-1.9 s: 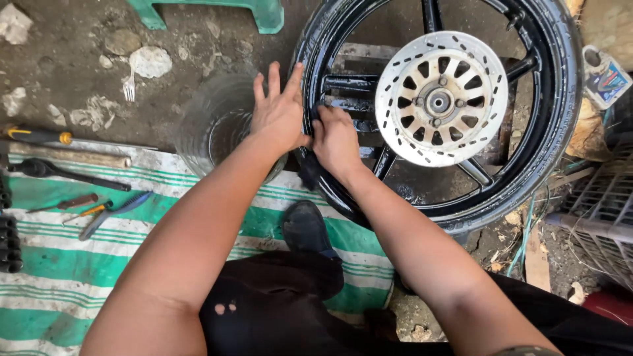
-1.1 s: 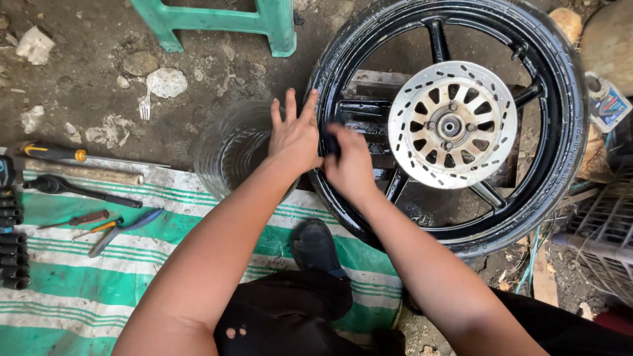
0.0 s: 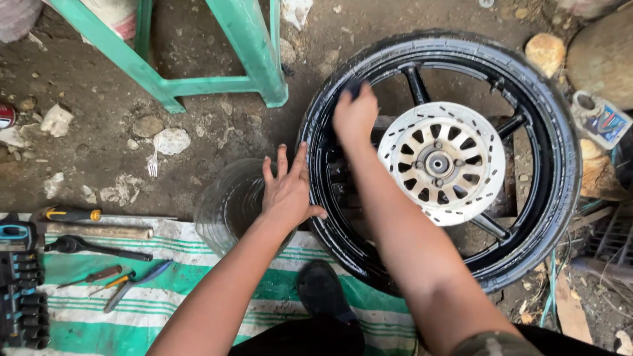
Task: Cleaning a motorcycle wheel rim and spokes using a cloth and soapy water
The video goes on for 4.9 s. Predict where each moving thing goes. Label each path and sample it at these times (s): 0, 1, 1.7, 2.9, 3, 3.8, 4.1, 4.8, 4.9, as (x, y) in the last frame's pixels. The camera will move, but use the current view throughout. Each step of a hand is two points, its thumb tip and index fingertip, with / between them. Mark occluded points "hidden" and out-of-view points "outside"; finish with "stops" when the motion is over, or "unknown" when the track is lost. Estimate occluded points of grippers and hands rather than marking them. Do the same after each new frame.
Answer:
dark navy cloth: (352, 90) (379, 55) (387, 59) (502, 234) (505, 227) (539, 144) (536, 182) (593, 181) (565, 150)
left hand: (325, 217)/(301, 161) (324, 218)/(300, 163) (323, 223)/(298, 175) (315, 223)/(291, 161) (315, 222)/(292, 161) (317, 220)/(295, 155) (319, 223)/(294, 158) (319, 221)/(294, 164) (319, 221)/(293, 166)
right hand: (347, 93)/(360, 83) (377, 64)/(396, 49) (388, 61)/(402, 56) (524, 248)/(514, 247) (530, 246)/(518, 243) (563, 168)/(536, 158) (571, 213)/(566, 213) (612, 170)/(579, 151) (601, 158)/(559, 135)

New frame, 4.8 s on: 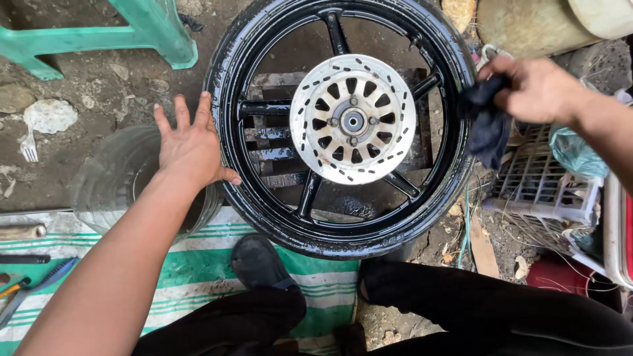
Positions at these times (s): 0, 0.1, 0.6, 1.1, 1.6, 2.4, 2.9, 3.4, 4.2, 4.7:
dark navy cloth: (487, 117) (465, 89) (456, 104) (459, 93) (425, 23) (447, 55) (397, 23) (393, 21) (346, 27) (343, 7)
right hand: (501, 104)/(476, 89) (493, 94)/(460, 75) (484, 125)/(453, 115) (471, 117)/(447, 108) (453, 74)/(451, 64) (469, 87)/(445, 79) (410, 43)/(398, 42) (406, 30)/(406, 4) (367, 33)/(333, 18) (346, 20)/outside

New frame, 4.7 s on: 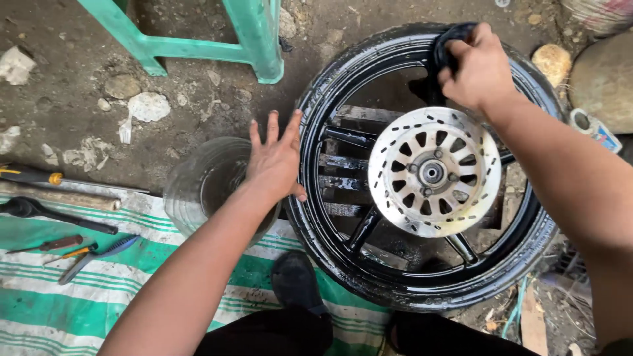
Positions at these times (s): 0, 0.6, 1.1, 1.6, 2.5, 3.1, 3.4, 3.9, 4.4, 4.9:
dark navy cloth: (443, 57) (433, 65) (536, 159) (512, 243) (250, 185) (226, 199) (244, 194) (202, 204) (235, 238) (225, 172)
left hand: (304, 203)/(294, 135) (300, 203)/(292, 133) (305, 199)/(296, 123) (289, 180)/(278, 141) (195, 155)/(201, 138) (138, 149)/(157, 129) (153, 166)/(171, 141) (141, 156)/(161, 133) (188, 214)/(201, 192) (212, 200)/(198, 171)
right hand: (444, 71)/(450, 44) (443, 69)/(435, 49) (551, 175)/(561, 163) (520, 225)/(519, 217) (270, 224)/(273, 212) (210, 174)/(219, 169) (248, 232)/(256, 224) (218, 191)/(215, 182) (242, 228)/(244, 225) (209, 133)/(228, 131)

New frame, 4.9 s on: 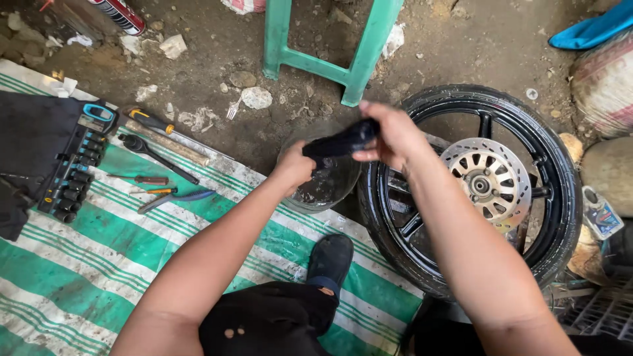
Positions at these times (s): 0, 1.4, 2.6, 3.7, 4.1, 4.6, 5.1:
dark navy cloth: (341, 142) (323, 171) (587, 221) (470, 245) (463, 244) (453, 236) (539, 249)
left hand: (320, 163)/(308, 144) (320, 118)/(328, 141) (519, 230)/(500, 207) (453, 281)/(457, 278) (448, 270)/(453, 271) (445, 266)/(451, 267) (494, 280)/(505, 280)
right hand: (359, 105)/(359, 112) (310, 178)/(314, 172) outside (477, 232)/(501, 228) (476, 226)/(501, 225) (477, 212)/(499, 212) (542, 231)/(545, 226)

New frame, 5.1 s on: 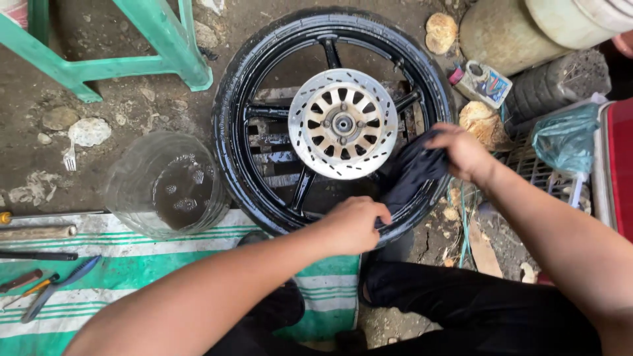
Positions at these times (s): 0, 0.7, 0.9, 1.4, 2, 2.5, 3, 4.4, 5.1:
dark navy cloth: (412, 173) (418, 140) (418, 141) (442, 123) (448, 147) (456, 130) (466, 107) (415, 150) (411, 149)
left hand: (374, 229)/(388, 222) (428, 204)/(436, 187) (421, 199)/(431, 183) (446, 213)/(461, 199) (440, 201)/(452, 197) (451, 217)/(467, 219) (447, 209)/(464, 204) (426, 209)/(440, 207) (421, 210)/(436, 207)
right hand: (416, 149)/(418, 142) (411, 102)/(439, 78) (416, 102)/(438, 79) (454, 95)/(473, 86) (445, 111)/(426, 119) (482, 83)/(464, 68) (480, 72)/(502, 61) (415, 125)/(419, 96) (418, 117)/(420, 90)

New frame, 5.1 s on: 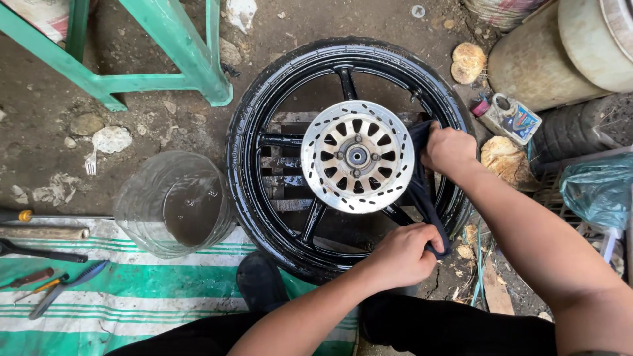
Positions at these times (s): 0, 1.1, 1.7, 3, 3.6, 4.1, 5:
dark navy cloth: (421, 184) (420, 182) (419, 181) (418, 209) (428, 136) (379, 126) (380, 132)
left hand: (426, 253)/(442, 252) (424, 252)/(436, 252) (423, 250)/(434, 249) (425, 252)/(438, 253) (434, 217)/(446, 204) (404, 177)/(407, 165) (381, 176)/(387, 168)
right hand: (432, 150)/(437, 123) (426, 154)/(435, 126) (429, 149)/(432, 123) (401, 184)/(394, 175) (418, 72)/(412, 65) (341, 100)/(341, 85) (347, 105)/(347, 92)

